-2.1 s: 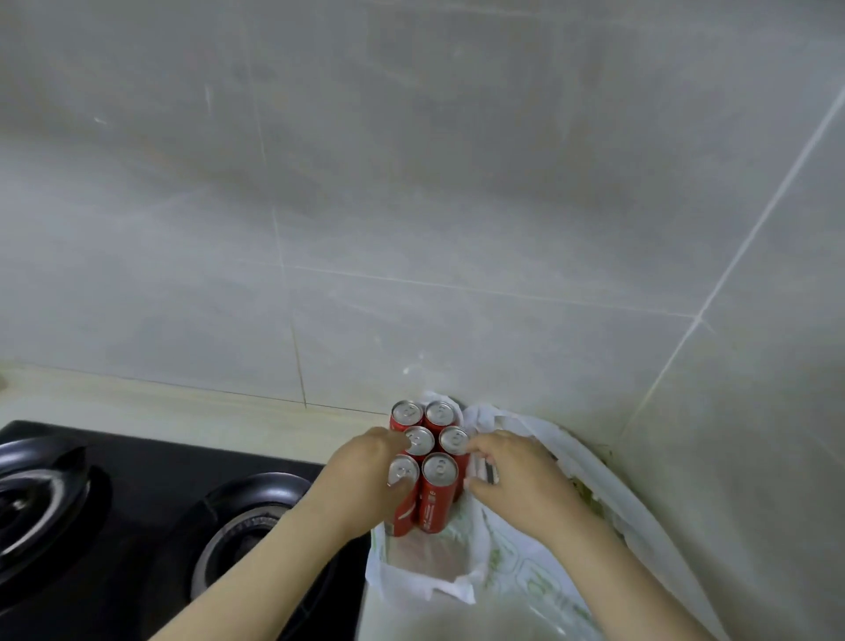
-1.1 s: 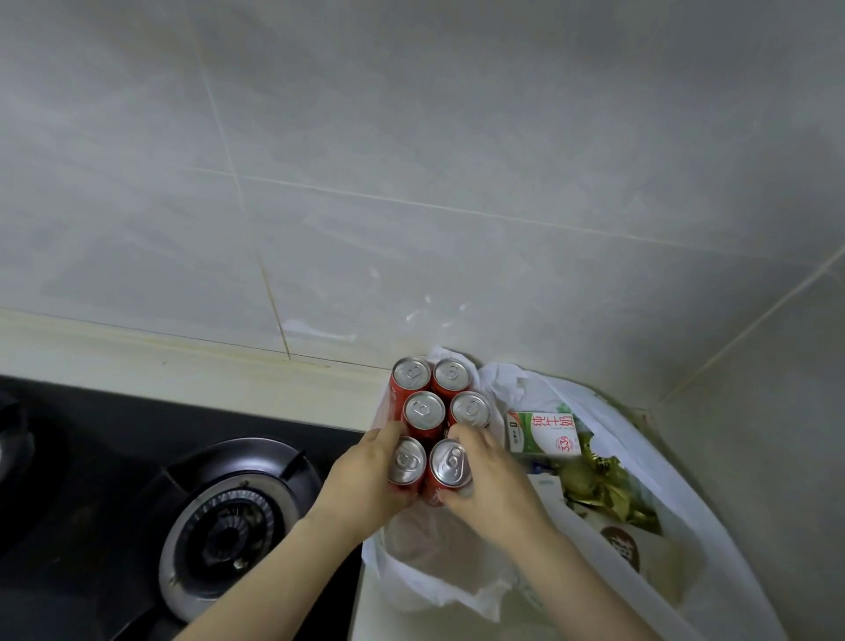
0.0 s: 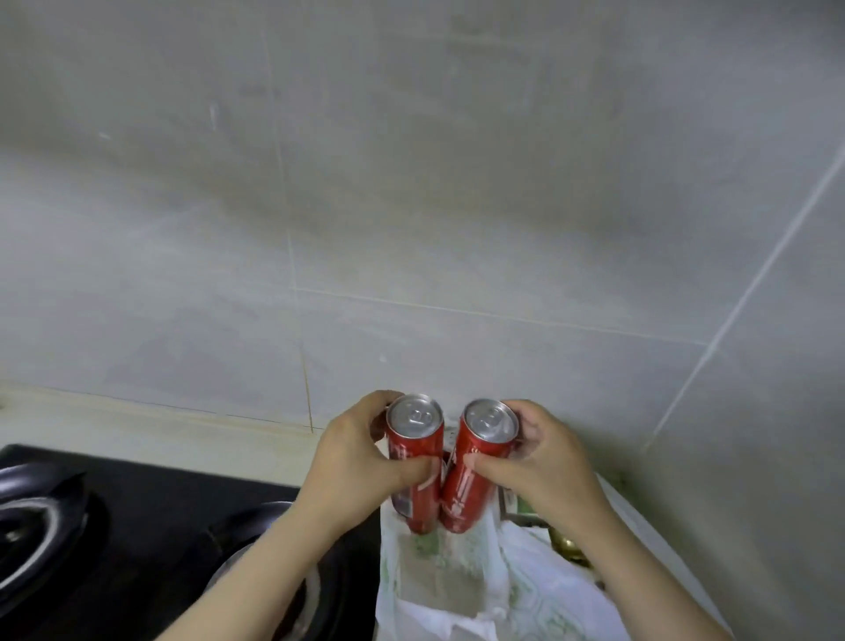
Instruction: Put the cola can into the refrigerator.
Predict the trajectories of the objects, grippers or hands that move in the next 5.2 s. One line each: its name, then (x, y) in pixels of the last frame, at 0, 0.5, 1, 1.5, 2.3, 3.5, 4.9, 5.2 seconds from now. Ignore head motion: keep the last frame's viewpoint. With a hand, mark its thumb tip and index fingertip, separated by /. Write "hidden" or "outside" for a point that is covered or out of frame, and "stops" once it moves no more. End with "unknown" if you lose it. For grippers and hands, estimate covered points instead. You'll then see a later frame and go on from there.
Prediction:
red cola can: (416, 463) (231, 191) hidden hidden hidden hidden hidden hidden
red cola can: (477, 465) (489, 134) hidden hidden hidden hidden hidden hidden
left hand: (431, 469)/(419, 412) (341, 127)/(319, 73) unknown
right hand: (469, 469)/(483, 420) (453, 70)/outside unknown

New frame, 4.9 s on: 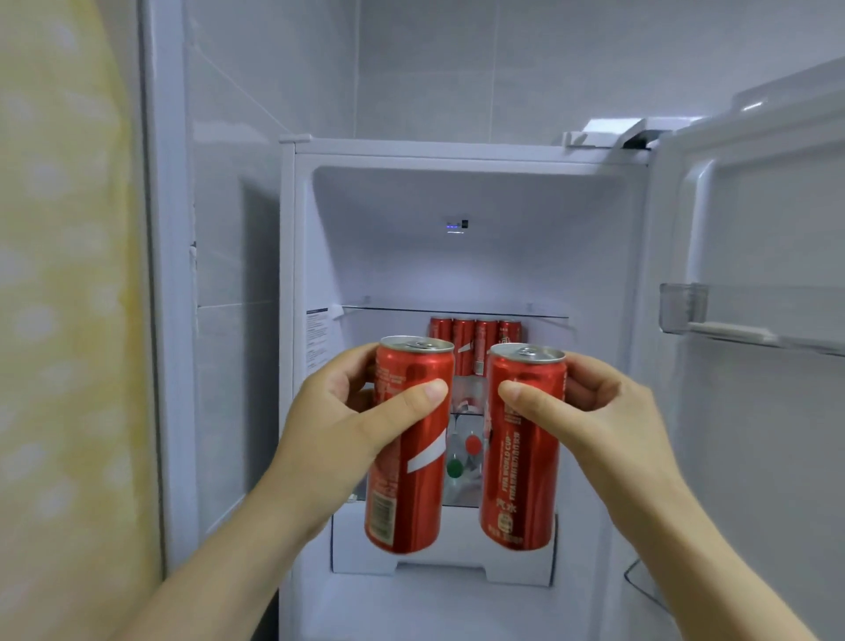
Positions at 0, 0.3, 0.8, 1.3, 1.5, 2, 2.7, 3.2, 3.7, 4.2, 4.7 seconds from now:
red cola can: (408, 444) (395, 389) (384, 364) (400, 363) (409, 364) (411, 362) (467, 358) (484, 355) (492, 353) stops
red cola can: (523, 447) (478, 398) (440, 369) (446, 363) (447, 366) (451, 365) (510, 361) (515, 358) stops
left hand: (436, 394)/(427, 353) (423, 352)/(410, 329) (405, 337)/(396, 322) (414, 342)/(406, 330) (422, 345)/(415, 333) (424, 352)/(418, 336) (479, 346)/(471, 337) (495, 344)/(488, 334) (489, 365)/(479, 350) (491, 367)/(483, 348) (490, 366)/(486, 350)
right hand: (503, 396)/(512, 360) (464, 361)/(474, 335) (428, 344)/(443, 324) (434, 343)/(448, 326) (436, 344)/(448, 329) (437, 362)/(450, 345) (497, 355)/(512, 347) (505, 354)/(516, 349) (513, 369)/(523, 358) (507, 375)/(514, 363) (508, 380)/(509, 363)

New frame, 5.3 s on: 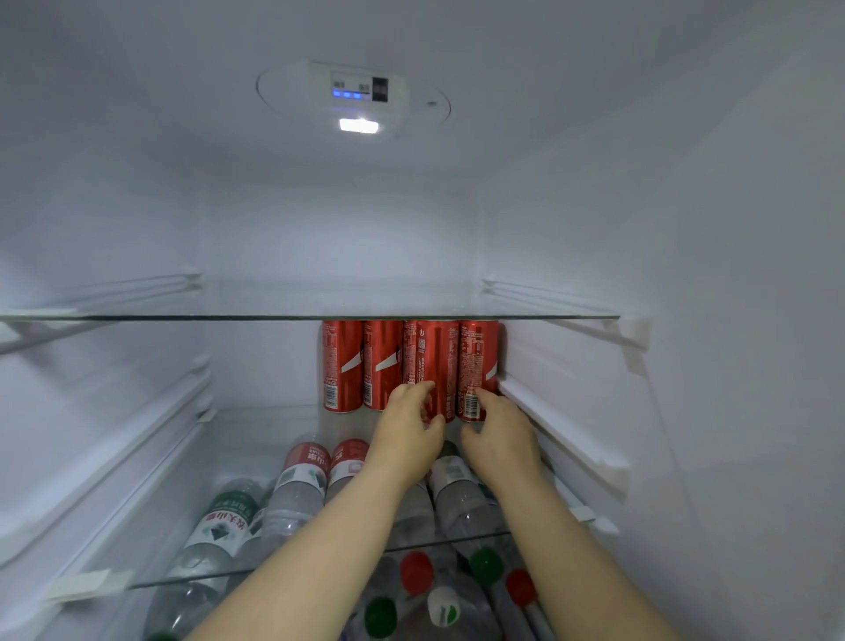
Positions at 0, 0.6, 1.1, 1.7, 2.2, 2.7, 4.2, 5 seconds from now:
left hand: (440, 409)/(432, 372) (465, 455)/(469, 393) (688, 549)/(697, 397) unknown
right hand: (466, 420)/(460, 396) (498, 467)/(503, 411) outside/(829, 455) unknown

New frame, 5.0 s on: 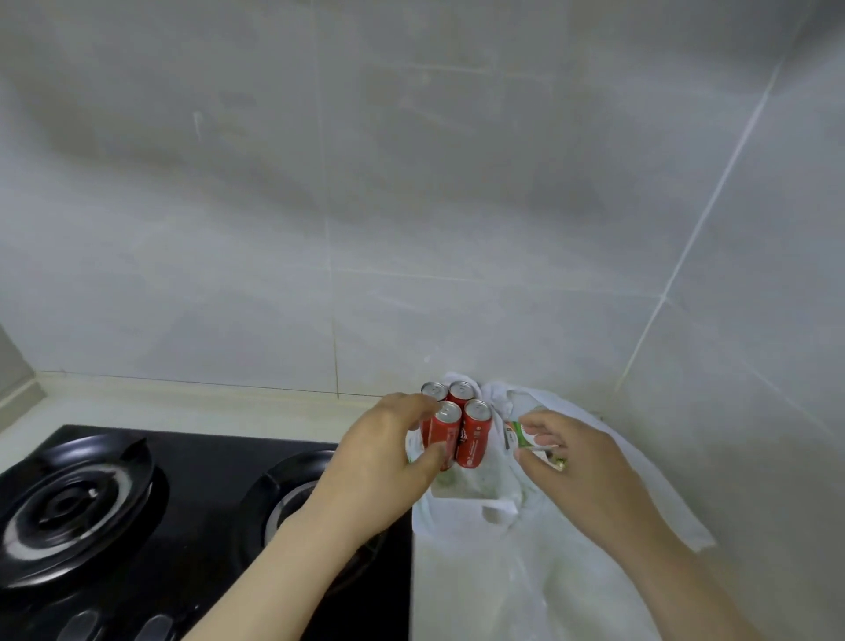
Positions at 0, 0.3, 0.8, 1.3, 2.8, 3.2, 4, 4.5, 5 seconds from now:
red cola can: (444, 435) (444, 435) (444, 429) (443, 438) (425, 388) (385, 320) (69, 307) hidden hidden
red cola can: (473, 434) (473, 434) (473, 428) (474, 433) (488, 378) (479, 295) (298, 216) hidden hidden
left hand: (442, 437)/(449, 398) (433, 405)/(438, 374) (451, 414)/(449, 391) (457, 422)/(446, 395) (437, 365)/(422, 340) (387, 267)/(379, 239) outside unknown
right hand: (515, 453)/(513, 418) (494, 417)/(493, 395) (481, 416)/(476, 401) (469, 430)/(469, 402) (476, 372)/(485, 342) (462, 273)/(477, 232) (216, 92)/(230, 28) unknown

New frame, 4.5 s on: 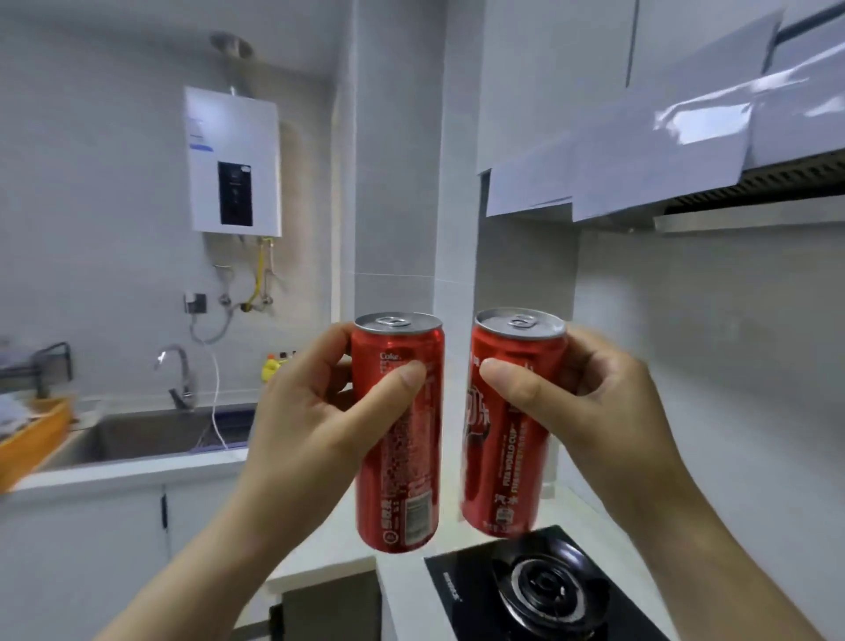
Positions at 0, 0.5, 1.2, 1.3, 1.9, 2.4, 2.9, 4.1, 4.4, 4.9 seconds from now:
red cola can: (397, 432) outside hidden hidden hidden hidden hidden hidden hidden hidden
red cola can: (511, 423) (81, 410) outside outside hidden hidden hidden hidden hidden hidden
left hand: (416, 377)/(415, 352) outside unknown
right hand: (480, 376)/(490, 338) (51, 367)/(85, 321) outside unknown

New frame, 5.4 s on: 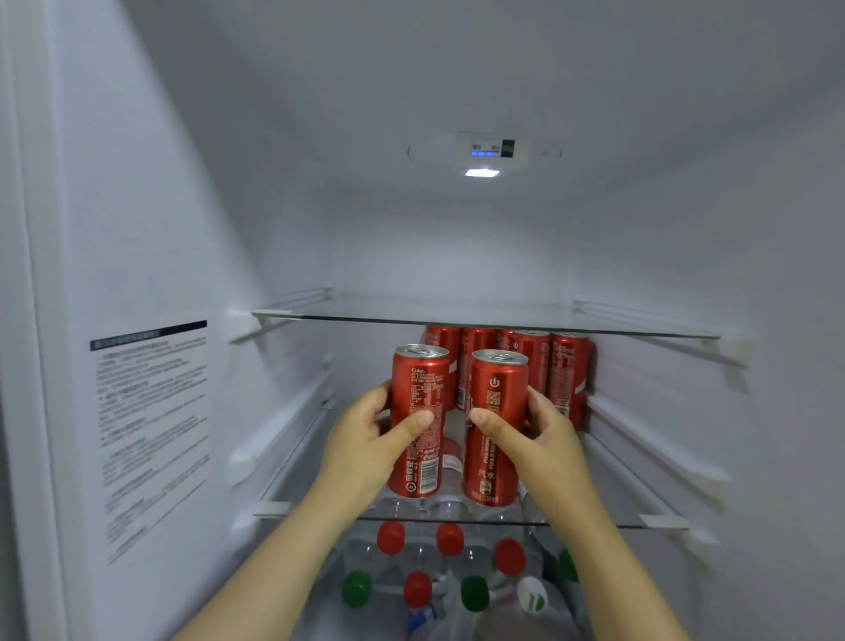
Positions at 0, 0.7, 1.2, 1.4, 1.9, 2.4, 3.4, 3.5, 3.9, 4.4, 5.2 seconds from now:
red cola can: (417, 422) (442, 404) (449, 387) (449, 386) (451, 383) (450, 377) (448, 378) (446, 376) (446, 376) (446, 376) hidden
red cola can: (495, 428) (490, 405) (493, 389) (492, 388) (493, 383) (488, 379) (486, 378) (485, 378) (485, 378) (485, 378) hidden
left hand: (434, 415)/(421, 383) (445, 444)/(435, 422) (458, 422)/(437, 412) (454, 418)/(431, 402) (443, 424)/(455, 409) (451, 431)/(456, 388) (451, 434)/(452, 399) (450, 436)/(454, 405) (506, 475)/(514, 439) outside unknown
right hand: (470, 415)/(489, 384) (472, 439)/(491, 418) (476, 419)/(497, 410) (478, 416)/(509, 405) (476, 431)/(479, 422) (476, 437)/(481, 401) (476, 431)/(485, 398) (483, 430)/(490, 404) (547, 479)/(543, 436) outside unknown

